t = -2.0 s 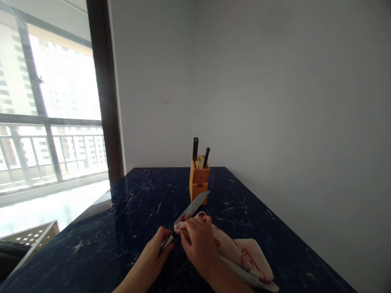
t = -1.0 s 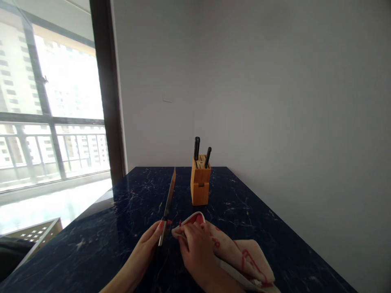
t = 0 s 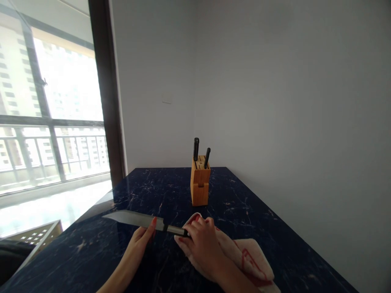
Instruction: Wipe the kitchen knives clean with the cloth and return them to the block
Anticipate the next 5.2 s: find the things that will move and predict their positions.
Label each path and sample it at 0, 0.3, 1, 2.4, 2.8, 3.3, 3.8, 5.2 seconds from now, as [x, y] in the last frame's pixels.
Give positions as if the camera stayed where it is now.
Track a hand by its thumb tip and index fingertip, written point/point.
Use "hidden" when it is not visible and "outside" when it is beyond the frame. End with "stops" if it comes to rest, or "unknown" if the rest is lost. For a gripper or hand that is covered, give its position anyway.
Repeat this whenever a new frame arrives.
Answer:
black-and-silver-handled kitchen knife: [150, 222] [138, 220] hidden [154, 229] [153, 230] [154, 229] [155, 229] [153, 221]
red and cream cloth: [232, 252] [232, 253] [228, 245] [233, 246] [233, 247] stops
left hand: [158, 221]/[155, 236] [150, 218]/[147, 236] unknown
right hand: [180, 238]/[184, 236] [186, 247]/[188, 238] [184, 233]/[177, 230] [192, 233]/[187, 230] [195, 231]/[190, 229] [197, 233]/[192, 229] [197, 232]/[193, 229] [184, 233]/[180, 231]

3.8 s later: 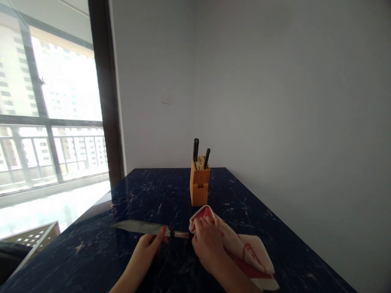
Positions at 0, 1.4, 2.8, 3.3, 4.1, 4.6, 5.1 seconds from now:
black-and-silver-handled kitchen knife: [155, 230] [153, 221] [153, 223] [160, 225] [159, 229] stops
left hand: [169, 227]/[168, 243] [158, 222]/[163, 219] [164, 224]/[162, 213] [169, 233]/[168, 214] [175, 241]/[173, 220] [172, 236]/[172, 223] [171, 234]/[172, 224]
right hand: [197, 232]/[192, 229] [184, 233]/[180, 231] [187, 227]/[186, 230] [183, 232]/[180, 232] [187, 234]/[184, 226] stops

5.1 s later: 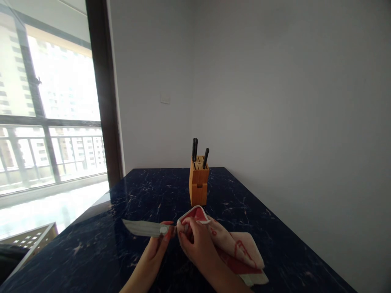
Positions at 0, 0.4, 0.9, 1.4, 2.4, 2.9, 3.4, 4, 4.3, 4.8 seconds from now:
black-and-silver-handled kitchen knife: [156, 230] [156, 231] [156, 229] [155, 229] [154, 225] [143, 221] [160, 228] [217, 170] [218, 152] [219, 147]
red and cream cloth: [227, 247] [227, 246] [227, 246] [227, 246] [231, 246] [232, 246] [216, 246] stops
left hand: [170, 234]/[171, 224] [168, 233]/[171, 224] [167, 230]/[170, 224] [167, 229]/[169, 223] [161, 225]/[163, 218] [149, 220]/[151, 213] [155, 223]/[162, 219] [154, 221]/[171, 235] [159, 220]/[171, 236] [163, 223]/[173, 239]
right hand: [184, 233]/[183, 226] [187, 227]/[186, 227] [185, 234]/[180, 230] [187, 229]/[184, 230] [197, 228]/[192, 228] [196, 230]/[190, 228] [180, 242]/[176, 222] [231, 158]/[228, 163] [228, 138]/[227, 144] [227, 131]/[227, 138]

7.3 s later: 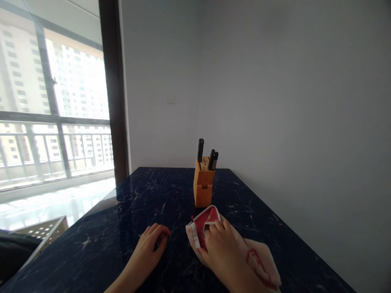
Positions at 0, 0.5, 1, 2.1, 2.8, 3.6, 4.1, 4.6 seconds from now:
red and cream cloth: [231, 251] [228, 255] [213, 252] [201, 256] [202, 256] [198, 251] [201, 248] [201, 247]
left hand: [168, 236]/[172, 236] [168, 239]/[174, 239] [168, 241]/[174, 241] [164, 234]/[169, 229] [162, 236]/[169, 231] [151, 235]/[158, 232] [174, 249]/[183, 232] [172, 245]/[178, 229]
right hand: [201, 242]/[205, 238] [223, 227]/[222, 226] [206, 232]/[201, 235] [230, 219]/[229, 225] [229, 224]/[224, 221] [230, 219]/[225, 213] [230, 221]/[225, 211] [229, 221]/[225, 213]

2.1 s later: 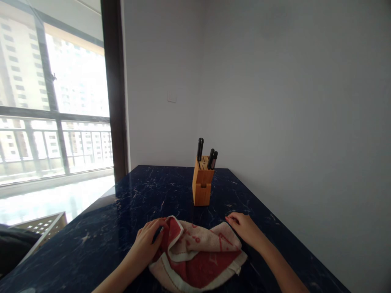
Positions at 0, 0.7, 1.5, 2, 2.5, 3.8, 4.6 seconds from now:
red and cream cloth: [198, 252] [198, 252] [195, 247] stops
left hand: [162, 230]/[168, 226] [161, 232]/[167, 228] [150, 231]/[156, 229] [172, 245]/[181, 229] [170, 241]/[176, 226] [164, 229]/[167, 229] [164, 230]/[166, 230]
right hand: [227, 217]/[226, 223] [227, 222]/[221, 219] [228, 217]/[223, 211] [228, 219]/[223, 210] [226, 220]/[222, 211] [226, 219]/[224, 209] [227, 220]/[222, 211]

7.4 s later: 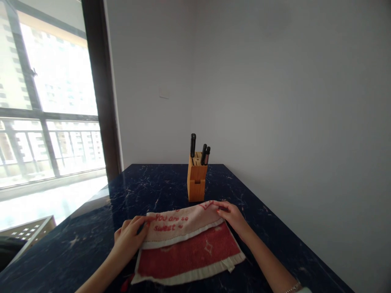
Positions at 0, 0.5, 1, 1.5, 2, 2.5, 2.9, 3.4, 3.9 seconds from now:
red and cream cloth: [186, 243] [188, 242] [188, 243] [188, 243] [189, 242] [186, 229] [185, 224] stops
left hand: [147, 223]/[153, 220] [148, 224]/[154, 217] [147, 224]/[153, 213] [148, 229]/[148, 228] [140, 273]/[144, 266] [150, 221]/[147, 225] [147, 215]/[147, 213] stops
right hand: [219, 211]/[213, 203] [223, 207]/[216, 199] [226, 214]/[218, 205] [231, 215]/[234, 219] [230, 226]/[234, 228] [227, 247]/[224, 233] [226, 215]/[227, 215] [222, 212]/[222, 213] [222, 212]/[222, 213]

